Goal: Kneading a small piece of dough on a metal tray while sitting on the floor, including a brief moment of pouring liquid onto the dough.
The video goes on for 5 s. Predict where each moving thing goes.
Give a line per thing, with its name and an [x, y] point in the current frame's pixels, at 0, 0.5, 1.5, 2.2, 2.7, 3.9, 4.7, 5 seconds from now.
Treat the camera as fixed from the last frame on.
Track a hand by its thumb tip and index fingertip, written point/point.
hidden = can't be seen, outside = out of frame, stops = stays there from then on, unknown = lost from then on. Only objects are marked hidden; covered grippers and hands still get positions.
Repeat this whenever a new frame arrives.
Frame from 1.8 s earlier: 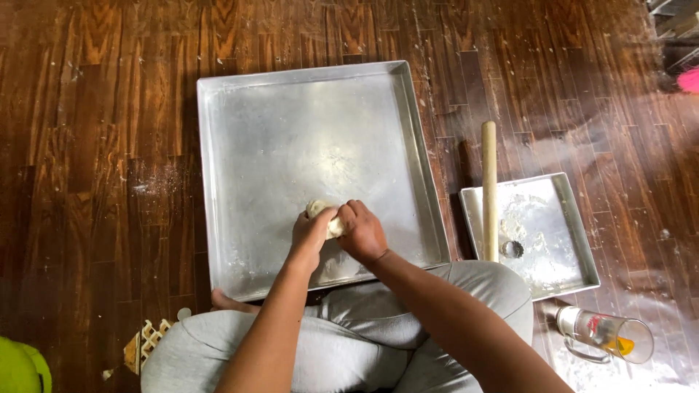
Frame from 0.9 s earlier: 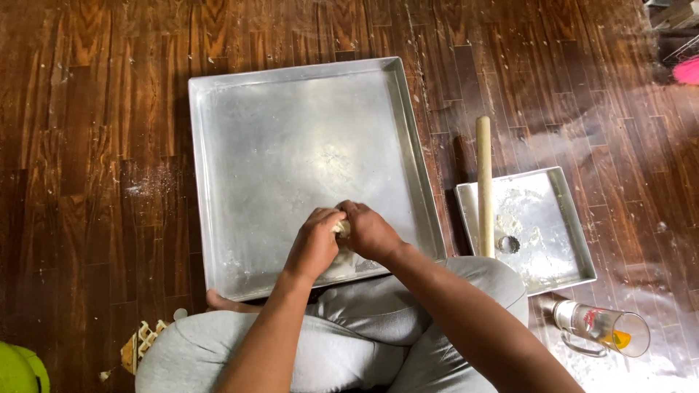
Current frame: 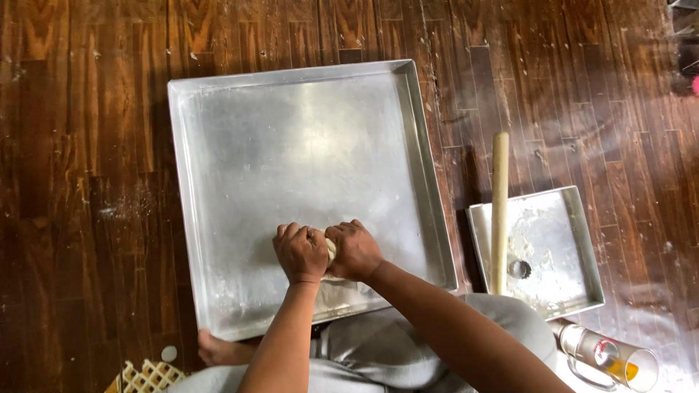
left hand: [312, 231]/[313, 244] [304, 219]/[307, 234] [296, 232]/[304, 242] [316, 229]/[328, 241] [303, 228]/[309, 246] [313, 238]/[317, 250] [309, 233]/[320, 245] [305, 214]/[312, 232]
right hand: [318, 260]/[333, 246] [325, 242]/[333, 232] [339, 259]/[328, 236] [332, 233]/[329, 235] [328, 224]/[339, 245] [326, 226]/[338, 222] [327, 225]/[334, 241] [324, 211]/[335, 226]

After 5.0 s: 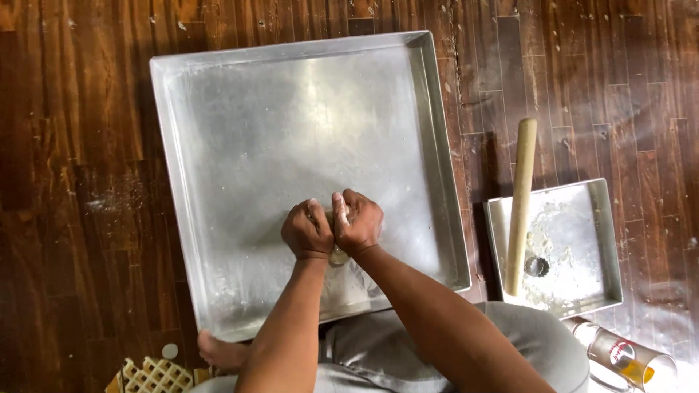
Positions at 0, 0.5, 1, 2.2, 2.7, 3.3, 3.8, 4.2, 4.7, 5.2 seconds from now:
pale dough lump: [335, 242] [335, 234] [337, 225] [343, 246] [349, 257] [348, 253] [342, 246] [338, 240] [343, 246] [344, 243]
left hand: [313, 201]/[320, 219] [331, 200]/[327, 208] [336, 238]/[324, 214] [339, 241]/[333, 247] [332, 226]/[329, 241] [340, 233]/[334, 241] [332, 234]/[334, 231] [330, 227]/[330, 227] [324, 207]/[318, 218] [328, 213]/[317, 210]
right hand: [334, 199]/[345, 214] [346, 178]/[343, 204] [349, 177]/[341, 200] [345, 278]/[342, 236] [347, 261]/[353, 242] [355, 257]/[354, 244] [349, 227]/[346, 224] [339, 221]/[346, 228] [341, 205]/[352, 223] [376, 200]/[357, 226]

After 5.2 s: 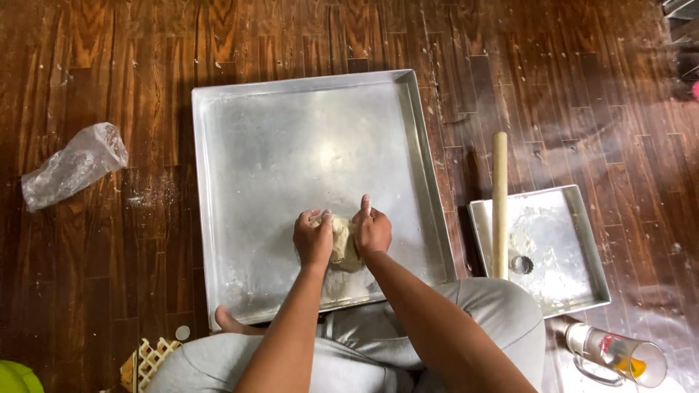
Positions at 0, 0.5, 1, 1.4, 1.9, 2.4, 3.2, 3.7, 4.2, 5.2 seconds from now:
pale dough lump: [342, 239] [340, 242] [345, 244] [351, 248] [343, 244] [345, 236] [325, 243] [320, 253] [334, 240] [344, 242]
left hand: [328, 213]/[319, 213] [348, 220]/[348, 221] [333, 216]/[341, 237] [349, 204]/[348, 218] [325, 189]/[332, 203] [333, 219]/[326, 220] [317, 241]/[324, 219] [303, 240]/[317, 239] [336, 232]/[323, 230] [322, 252]/[326, 236]
right hand: [368, 198]/[354, 225] [358, 223]/[344, 230] [355, 225]/[338, 244] [370, 210]/[350, 211] [365, 213]/[373, 210] [352, 214]/[361, 248] [314, 234]/[320, 222] [314, 226]/[324, 233] [324, 188]/[329, 211] [353, 200]/[355, 229]

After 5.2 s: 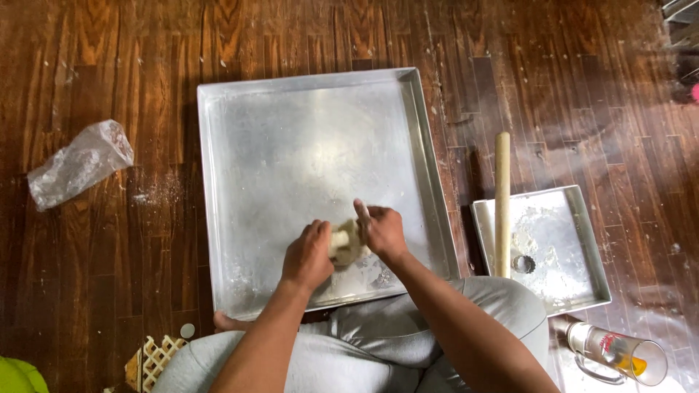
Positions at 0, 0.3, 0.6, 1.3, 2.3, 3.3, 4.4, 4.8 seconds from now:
pale dough lump: [345, 243] [349, 272] [348, 262] [337, 245] [339, 242] [352, 242] [346, 243] [349, 261]
left hand: [323, 253]/[327, 237] [335, 247]/[332, 254] [332, 252]/[331, 250] [334, 227]/[332, 221] [315, 205]/[319, 224] [342, 220]/[342, 236] [339, 193]/[331, 216] [334, 223]/[334, 231]
right hand: [355, 201]/[357, 230] [348, 251]/[369, 258] [337, 245]/[357, 241] [339, 239]/[339, 233] [339, 191]/[342, 215] [351, 225]/[351, 221] [347, 213]/[356, 219] [343, 272]/[351, 262]

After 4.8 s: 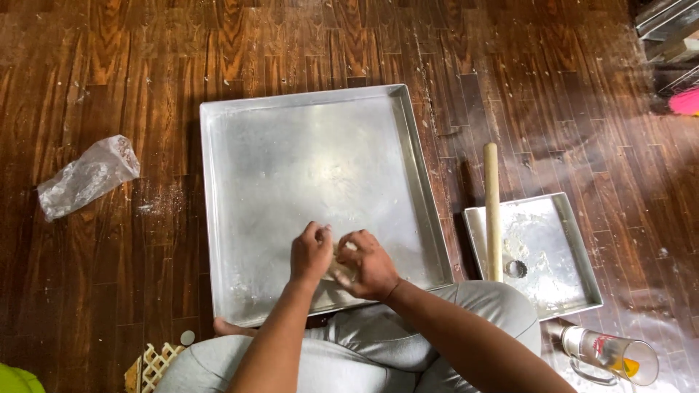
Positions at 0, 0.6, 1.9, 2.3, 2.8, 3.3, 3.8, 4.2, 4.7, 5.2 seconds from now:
pale dough lump: [341, 263] [338, 274] [345, 244] [344, 249] [344, 250] [338, 259] [333, 254] [332, 253] [332, 246] [327, 252]
left hand: [325, 228]/[326, 236] [337, 244]/[326, 255] [328, 225]/[327, 243] [335, 234]/[332, 249] [334, 246]/[333, 254] [329, 227]/[326, 236] [330, 218]/[326, 231] [325, 224]/[322, 237] [323, 227]/[319, 233] [316, 232]/[326, 227]
right hand: [334, 273]/[342, 263] [336, 242]/[343, 254] [348, 217]/[342, 228] [345, 227]/[346, 240] [343, 235]/[333, 235] [346, 240]/[342, 237] [337, 274]/[341, 227] [334, 263]/[347, 241] [342, 253]/[343, 241] [340, 269]/[332, 244]

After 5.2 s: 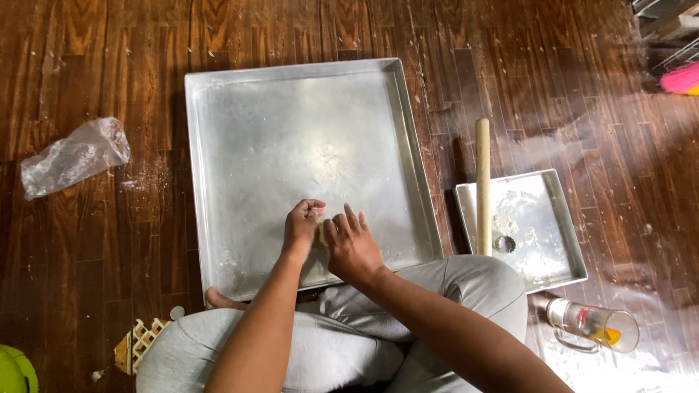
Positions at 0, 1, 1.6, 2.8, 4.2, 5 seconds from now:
pale dough lump: [324, 233] [317, 247] [332, 227] [331, 236] [338, 231] [349, 228]
left hand: [314, 212]/[323, 207] [312, 228]/[321, 225] [333, 227]/[304, 214] [323, 226]/[323, 203] [328, 230]/[315, 199] [328, 242]/[340, 217]
right hand: [338, 248]/[330, 224] [301, 245]/[317, 227] [338, 206]/[341, 198] [335, 219]/[341, 221] [326, 204]/[334, 206] [354, 207]/[351, 200]

